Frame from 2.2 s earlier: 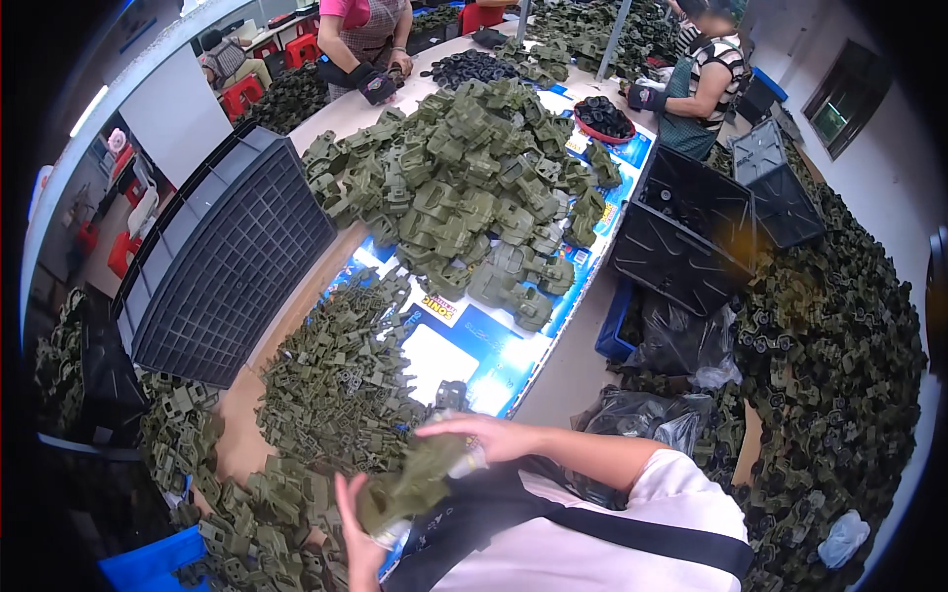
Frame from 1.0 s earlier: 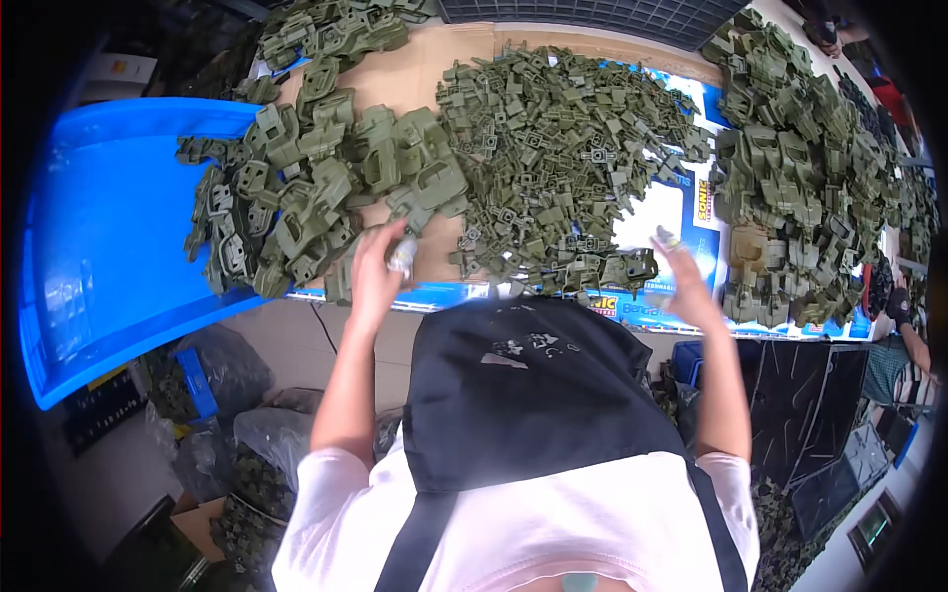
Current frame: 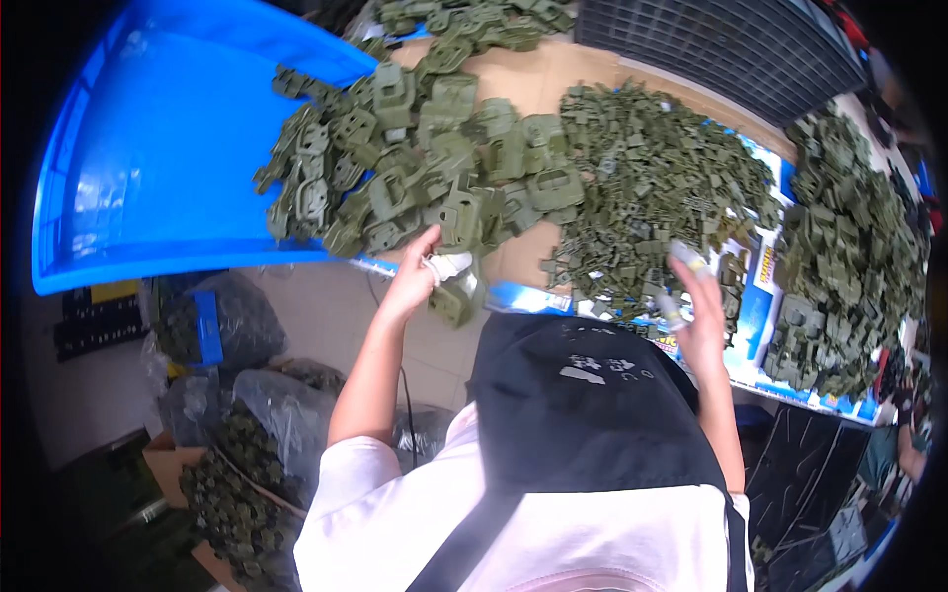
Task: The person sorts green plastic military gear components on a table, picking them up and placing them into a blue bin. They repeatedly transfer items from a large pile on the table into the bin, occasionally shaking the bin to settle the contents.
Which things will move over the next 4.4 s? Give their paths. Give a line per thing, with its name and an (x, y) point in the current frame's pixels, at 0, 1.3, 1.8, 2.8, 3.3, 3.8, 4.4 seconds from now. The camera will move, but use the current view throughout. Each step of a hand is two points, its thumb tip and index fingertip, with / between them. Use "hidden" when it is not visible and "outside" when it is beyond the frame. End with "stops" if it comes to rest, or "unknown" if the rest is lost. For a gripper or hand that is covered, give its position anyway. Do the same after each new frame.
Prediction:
green plastic vehicle half shell: (456, 266) (549, 256) (576, 306) (583, 317) (589, 276) (613, 312) (600, 284)
left hand: (469, 261)/(458, 218) (533, 221)/(564, 231) (602, 273)/(609, 255) (603, 324)/(617, 297) (593, 232)/(610, 253) (643, 281)/(640, 287) (607, 247)/(613, 257)
right hand: (666, 300)/(675, 258) (650, 347)/(646, 327) (657, 355)/(657, 337) (642, 334)/(635, 310) (718, 258)/(714, 237) (632, 365)/(623, 349) (651, 349)/(642, 321)

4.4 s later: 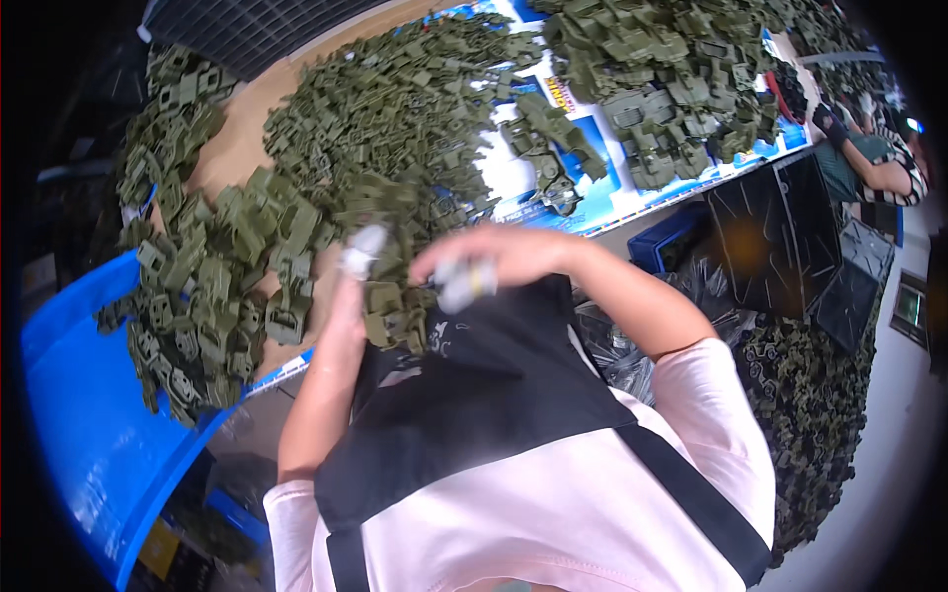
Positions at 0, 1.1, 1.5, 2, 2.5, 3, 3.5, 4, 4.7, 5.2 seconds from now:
green plastic vehicle half shell: (388, 266) (327, 240) (326, 253) (379, 258) (413, 306) (406, 288) (402, 307) (391, 270) (452, 260) hidden
green plastic vehicle half shell: (563, 135) (342, 227) (343, 238) (382, 245) (424, 292) (399, 275) (397, 298) (386, 260) (457, 243) hidden
left hand: (361, 235)/(384, 231) (351, 245)/(324, 225) (369, 264)/(311, 232) (328, 286)/(217, 253) (437, 320)/(439, 245) (399, 335)/(363, 261) (418, 332)/(382, 277) (407, 321)/(330, 236) (414, 311)/(369, 217) (289, 227)/(234, 194)
right hand: (454, 296)/(425, 278) (396, 291)/(389, 207) (399, 304)/(383, 214) (454, 266)/(431, 205) (476, 297)/(439, 261) (432, 298)/(401, 216) (429, 317)/(370, 257) (427, 264)/(369, 203) (507, 281)/(510, 196) (681, 155)/(712, 138)

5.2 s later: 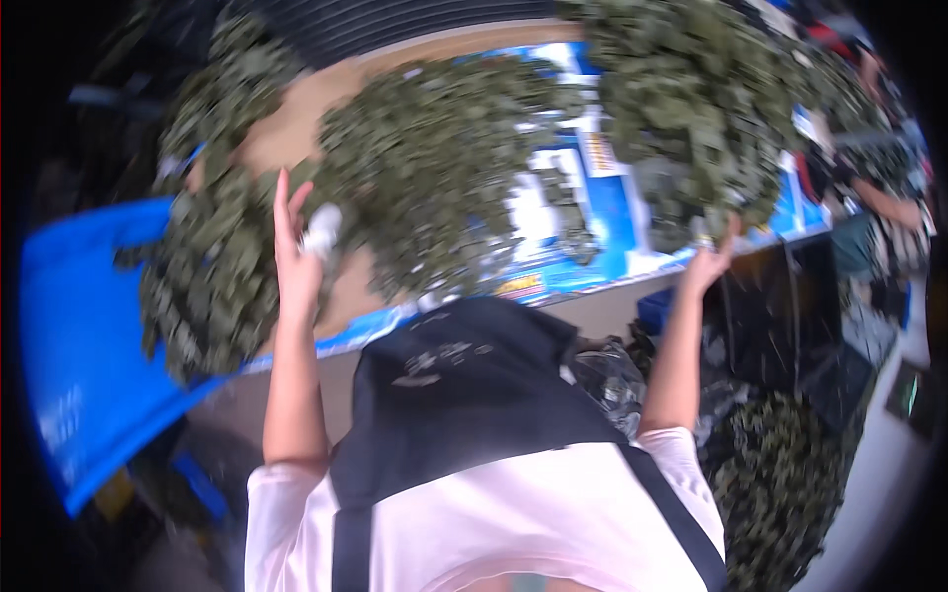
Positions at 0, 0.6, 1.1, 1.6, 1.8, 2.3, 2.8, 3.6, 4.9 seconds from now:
green plastic vehicle half shell: hidden hidden hidden (426, 260) (437, 288) (366, 265) (365, 279) (396, 301) (393, 273)
left hand: (334, 221)/(288, 176) (245, 323)/(199, 295) (157, 319)/(137, 304) (397, 288)/(391, 249) (421, 314)/(373, 207) (334, 230)/(387, 233) (350, 261)/(373, 233) (399, 293)/(403, 251) (375, 241)/(410, 246)
right hand: (699, 226)/(730, 214) (724, 207)/(734, 175) (630, 246)/(614, 197) (449, 235)/(472, 183) (464, 273)/(447, 244) (493, 162)/(496, 149) (488, 160)/(490, 150) (459, 272)/(443, 256) (555, 168)/(554, 154)

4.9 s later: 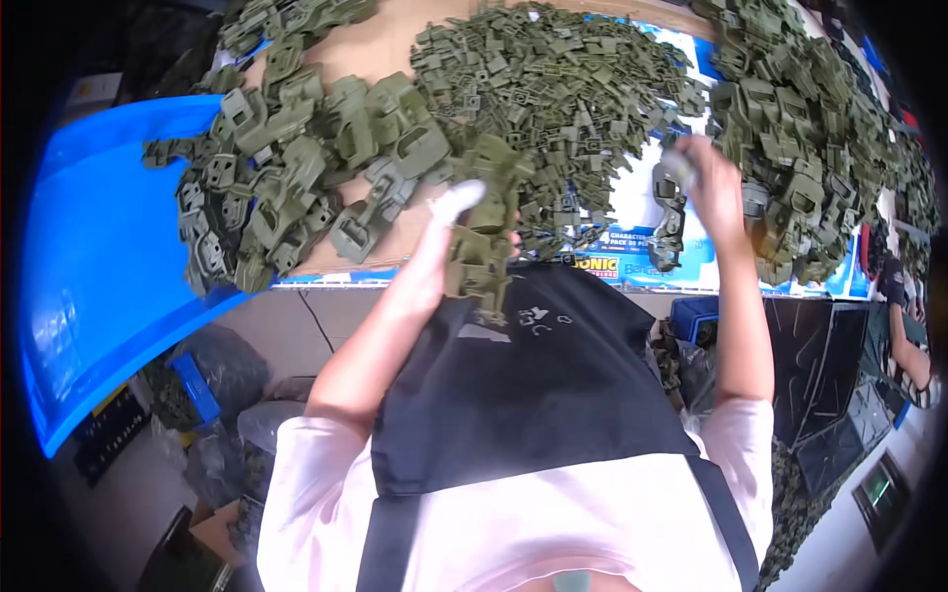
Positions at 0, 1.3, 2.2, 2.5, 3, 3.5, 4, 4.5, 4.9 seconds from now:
green plastic vehicle half shell: (668, 216) (668, 216) (679, 206) (661, 192) (627, 167) (484, 189) (523, 258) (517, 286) (504, 260)
green plastic vehicle half shell: (486, 225) (510, 271) (484, 196) (481, 201) (494, 197) (452, 195) (508, 271) (505, 296) (500, 277)
left hand: (477, 185)/(509, 198) (516, 233)/(525, 237) (445, 147)/(493, 139) (440, 163)/(489, 158) (466, 179)/(503, 162) (485, 202)/(460, 166) (516, 283)/(528, 178) (494, 305)/(532, 248) (460, 311)/(467, 170)
right hand: (673, 162)/(677, 148) (547, 327)/(519, 309) (702, 211)/(730, 184) (674, 156)/(695, 128) (619, 245)/(649, 193) (522, 286)/(539, 203) (547, 299)/(550, 231) (543, 315)/(543, 258) (573, 295)/(573, 243)

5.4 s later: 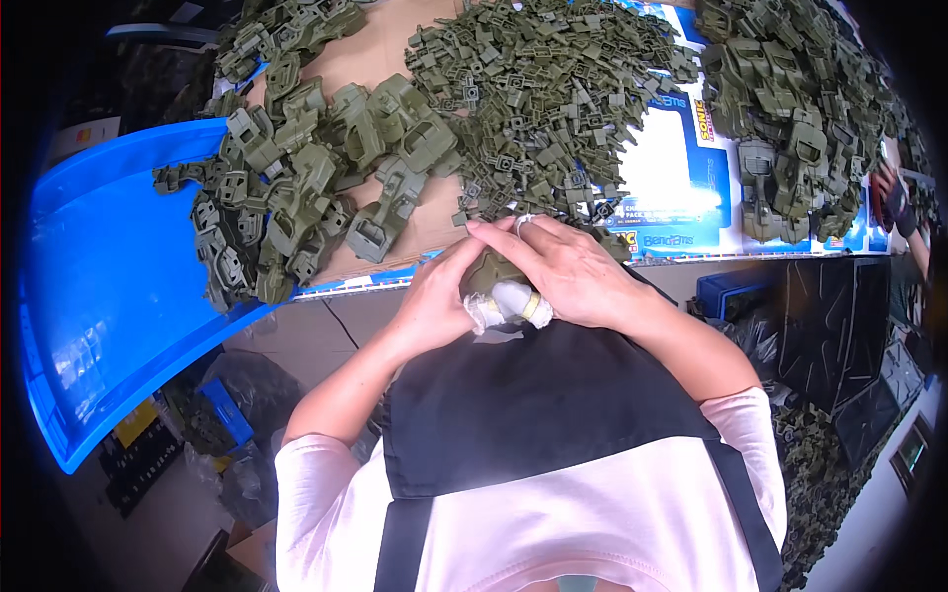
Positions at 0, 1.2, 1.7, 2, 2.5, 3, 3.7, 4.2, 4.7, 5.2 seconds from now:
green plastic vehicle half shell: (507, 263) (634, 244) (905, 157) hidden hidden hidden hidden hidden hidden hidden
green plastic vehicle half shell: (498, 275) (623, 263) (899, 152) hidden hidden hidden hidden hidden hidden hidden
green plastic vehicle half shell: hidden hidden hidden hidden (311, 188) (437, 154) (482, 205) (446, 224) (507, 248) (504, 270)
green plastic vehicle half shell: hidden hidden hidden hidden hidden (463, 150) (673, 161) (695, 157) stops
left hand: (512, 305)/(505, 217) (554, 270)/(571, 180) (503, 107)/(480, 39) (335, 183)/(292, 150) (336, 198)/(290, 156) (488, 208)/(367, 152) (474, 235)/(462, 156) (423, 187)/(457, 189) (532, 232)/(544, 190) (526, 267)/(536, 226)
right hand: (513, 293)/(478, 223) (655, 297)/(690, 230) (896, 187)/(904, 195) (871, 107)/(882, 106) (654, 194)/(635, 163) (489, 233)/(502, 131) (664, 208)/(671, 157) (624, 217)/(613, 206) (591, 228)/(573, 207) (601, 255)/(562, 233)

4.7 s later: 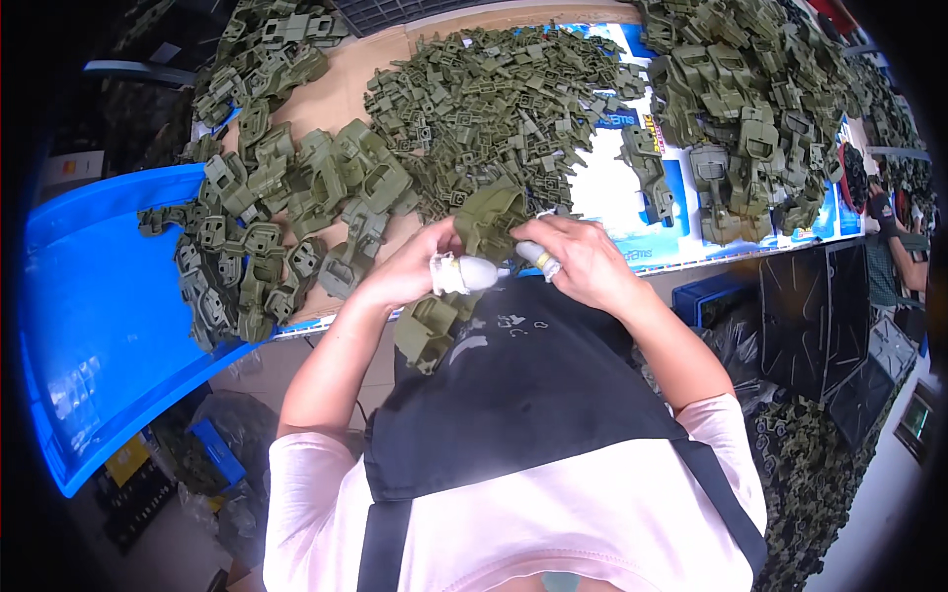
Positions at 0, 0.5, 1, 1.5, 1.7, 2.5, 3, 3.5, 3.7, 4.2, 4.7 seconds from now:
green plastic vehicle half shell: (461, 278) (462, 299) (439, 254) (454, 255) (461, 260) (465, 259) (474, 263) (457, 217) (450, 208) (417, 220) (497, 286)
green plastic vehicle half shell: (647, 173) (647, 173) (647, 173) (647, 173) (647, 173) (647, 173) (647, 173) (628, 165) (493, 196) (438, 203) (508, 274)
left hand: (482, 261)/(494, 221) (482, 294)/(489, 255) (429, 213)/(447, 196) (451, 215)/(466, 213) (463, 226)/(469, 220) (460, 234)/(468, 213) (466, 223)/(485, 215) (426, 188)/(466, 182) (476, 212)/(432, 173) (430, 208)/(409, 185) (492, 310)/(512, 235)
right hand: (541, 252)/(522, 234) (556, 277)/(516, 259) (571, 151)/(548, 138) (528, 308)/(517, 284) (525, 315)/(490, 301) (528, 223)/(496, 200) (548, 218)/(516, 205) (619, 218)/(634, 180) (514, 264)/(526, 197) (502, 267)/(500, 197) (529, 302)/(516, 241)

